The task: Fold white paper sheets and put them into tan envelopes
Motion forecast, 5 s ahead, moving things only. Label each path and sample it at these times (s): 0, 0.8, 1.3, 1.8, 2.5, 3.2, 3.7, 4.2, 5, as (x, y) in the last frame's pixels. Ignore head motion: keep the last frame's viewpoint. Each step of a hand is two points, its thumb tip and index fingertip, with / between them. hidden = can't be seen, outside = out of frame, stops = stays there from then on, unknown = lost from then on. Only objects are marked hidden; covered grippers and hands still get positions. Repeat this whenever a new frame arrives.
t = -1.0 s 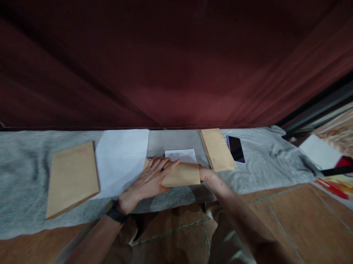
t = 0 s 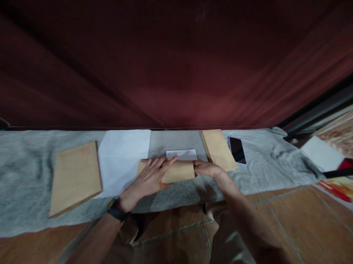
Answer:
tan envelope: (167, 172) (156, 163) (156, 163) (156, 162) (153, 159) (151, 159) (154, 161) (158, 161) (159, 161)
folded white paper sheet: (182, 156) (183, 163) (184, 163) (185, 162) (197, 144) (193, 150) (187, 153) (185, 152) hidden
left hand: (167, 181)/(176, 157) (158, 175)/(160, 149) (159, 175)/(162, 150) (160, 176)/(162, 150) (159, 172)/(157, 146) (158, 169)/(156, 145) (160, 172)/(160, 147) (163, 174)/(164, 148) (164, 174)/(165, 149)

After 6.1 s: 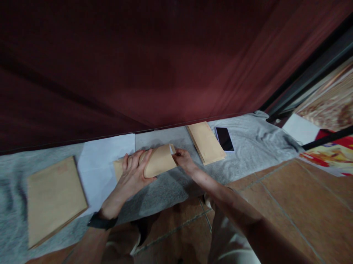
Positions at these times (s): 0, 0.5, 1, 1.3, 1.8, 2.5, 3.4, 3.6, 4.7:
tan envelope: (146, 163) (148, 161) (151, 158) (153, 158) (158, 147) (160, 158) (159, 158) (158, 159) (159, 156)
left hand: (155, 175)/(150, 151) (159, 175)/(157, 154) (163, 169)/(172, 155) (162, 169)/(174, 155) (150, 162)/(159, 147) (157, 157)/(160, 148) (162, 156)/(160, 146) (163, 149)/(160, 140) (177, 168)/(175, 156)
right hand: (168, 156)/(170, 156) (170, 156)/(171, 156) (172, 154)/(172, 154) (174, 153)/(172, 154) (175, 159)/(174, 154) (170, 172)/(173, 171) (175, 166)/(168, 162) (175, 165)/(169, 161) (180, 156)/(174, 157)

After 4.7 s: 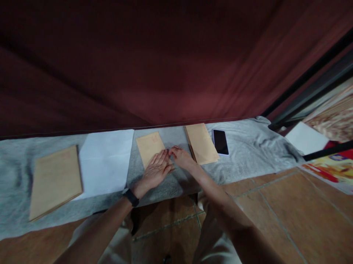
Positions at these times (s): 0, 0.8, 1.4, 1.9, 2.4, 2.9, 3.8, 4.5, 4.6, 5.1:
left hand: (170, 166)/(170, 154) (161, 175)/(164, 166) (158, 177)/(166, 169) (158, 178)/(166, 170) (159, 177)/(166, 170) (160, 164)/(163, 161) (165, 163)/(165, 153) (170, 167)/(171, 158) (169, 167)/(171, 157) (170, 168)/(172, 161)
right hand: (174, 155)/(169, 156) (168, 172)/(162, 163) (169, 172)/(162, 166) (170, 172)/(162, 166) (170, 172)/(162, 166) (166, 164)/(160, 160) (162, 153)/(157, 150) (156, 146)/(155, 138) (156, 144)/(155, 136) (161, 151)/(158, 144)

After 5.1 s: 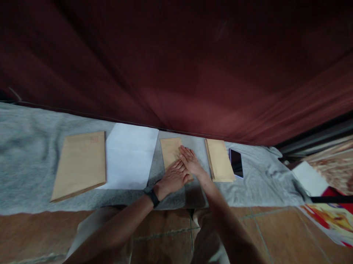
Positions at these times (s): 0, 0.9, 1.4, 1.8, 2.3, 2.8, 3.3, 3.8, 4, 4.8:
tan envelope: (174, 159) (175, 160) (175, 159) (175, 159) (175, 159) (174, 157) (179, 156) (182, 157) stops
left hand: (189, 177)/(190, 169) (179, 160)/(180, 149) (186, 170)/(186, 158) (190, 177)/(191, 165) (193, 184)/(193, 172) (192, 183)/(193, 173) (192, 184)/(196, 174) (192, 182)/(196, 175) (188, 174)/(191, 164) (187, 192)/(192, 178)
right hand: (181, 157)/(178, 149) (188, 164)/(181, 156) (190, 160)/(182, 154) (190, 160)/(183, 155) (189, 158)/(185, 154) (185, 157)/(185, 156) (189, 159)/(189, 158) (193, 159)/(192, 161) (195, 157)/(193, 158) (183, 163)/(178, 156)

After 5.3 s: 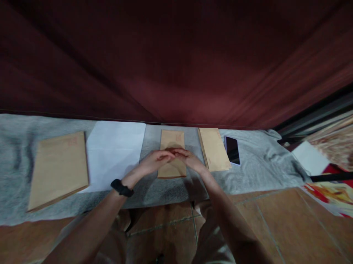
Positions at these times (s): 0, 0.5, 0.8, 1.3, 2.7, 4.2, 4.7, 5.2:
left hand: (171, 158)/(175, 159) (168, 151)/(171, 143) (173, 142)/(173, 133) (177, 153)/(183, 145) (171, 178)/(179, 169) (171, 175)/(175, 167) (169, 173)/(174, 165) (169, 174)/(174, 166)
right hand: (174, 154)/(168, 153) (176, 162)/(175, 163) (177, 165)/(177, 166) (177, 166)/(176, 167) (179, 156)/(176, 158) (180, 156)/(177, 155) (180, 156)/(177, 155) (180, 159)/(176, 158)

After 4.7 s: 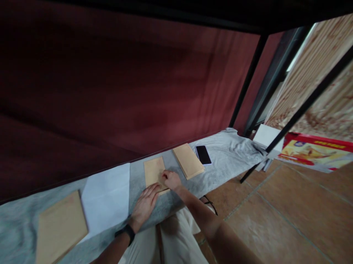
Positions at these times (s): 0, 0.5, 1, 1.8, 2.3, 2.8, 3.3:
left hand: (156, 195)/(161, 187) (157, 195)/(161, 188) (156, 194)/(160, 189) (153, 199)/(158, 192) (153, 200)/(158, 194) (152, 200)/(158, 193) (153, 188)/(157, 187)
right hand: (164, 178)/(161, 178) (165, 180)/(161, 180) (162, 198)/(158, 194) (165, 193)/(161, 193) (169, 194)/(163, 195) (166, 193)/(163, 193) (166, 192)/(164, 192)

